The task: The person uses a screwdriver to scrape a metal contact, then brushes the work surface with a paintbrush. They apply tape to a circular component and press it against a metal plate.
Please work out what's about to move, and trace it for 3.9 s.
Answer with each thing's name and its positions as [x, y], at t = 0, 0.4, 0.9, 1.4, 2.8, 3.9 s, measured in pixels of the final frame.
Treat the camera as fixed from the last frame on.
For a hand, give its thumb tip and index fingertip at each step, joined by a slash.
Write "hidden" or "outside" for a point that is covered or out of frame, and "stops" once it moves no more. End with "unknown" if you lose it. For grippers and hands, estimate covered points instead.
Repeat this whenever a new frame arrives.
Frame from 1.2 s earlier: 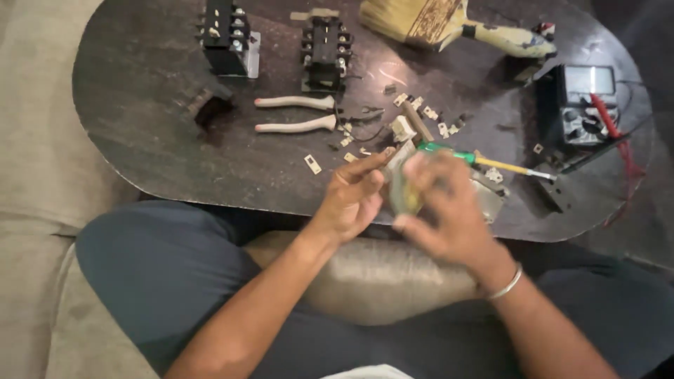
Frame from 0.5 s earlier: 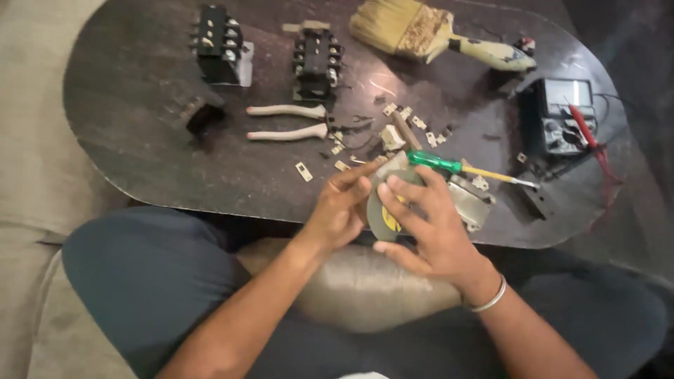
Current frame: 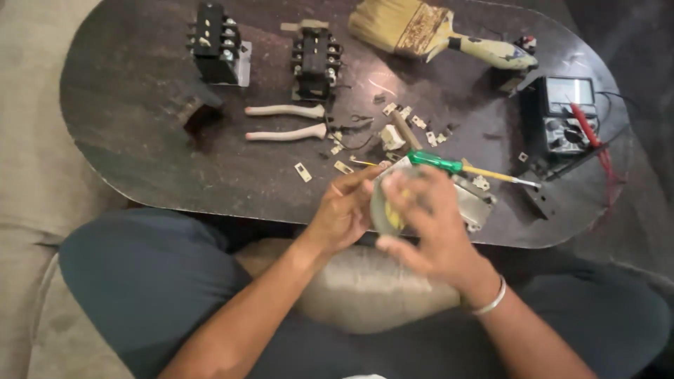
grey abrasive disc with yellow label: [391, 208] [417, 188] [418, 183] [403, 200] [403, 226] [396, 233]
silver metal plate: [388, 176] [393, 178] [391, 183] [383, 177] [381, 213] [378, 209]
left hand: [367, 183]/[385, 169] [375, 190]/[382, 171] [374, 189]/[387, 170] [367, 174]/[388, 170] [376, 209]/[392, 194] [372, 210]/[387, 198]
right hand: [380, 245]/[387, 189] [408, 217]/[415, 162] [408, 215]/[417, 160] [394, 231]/[399, 178] [400, 259]/[402, 216] [393, 265]/[390, 227]

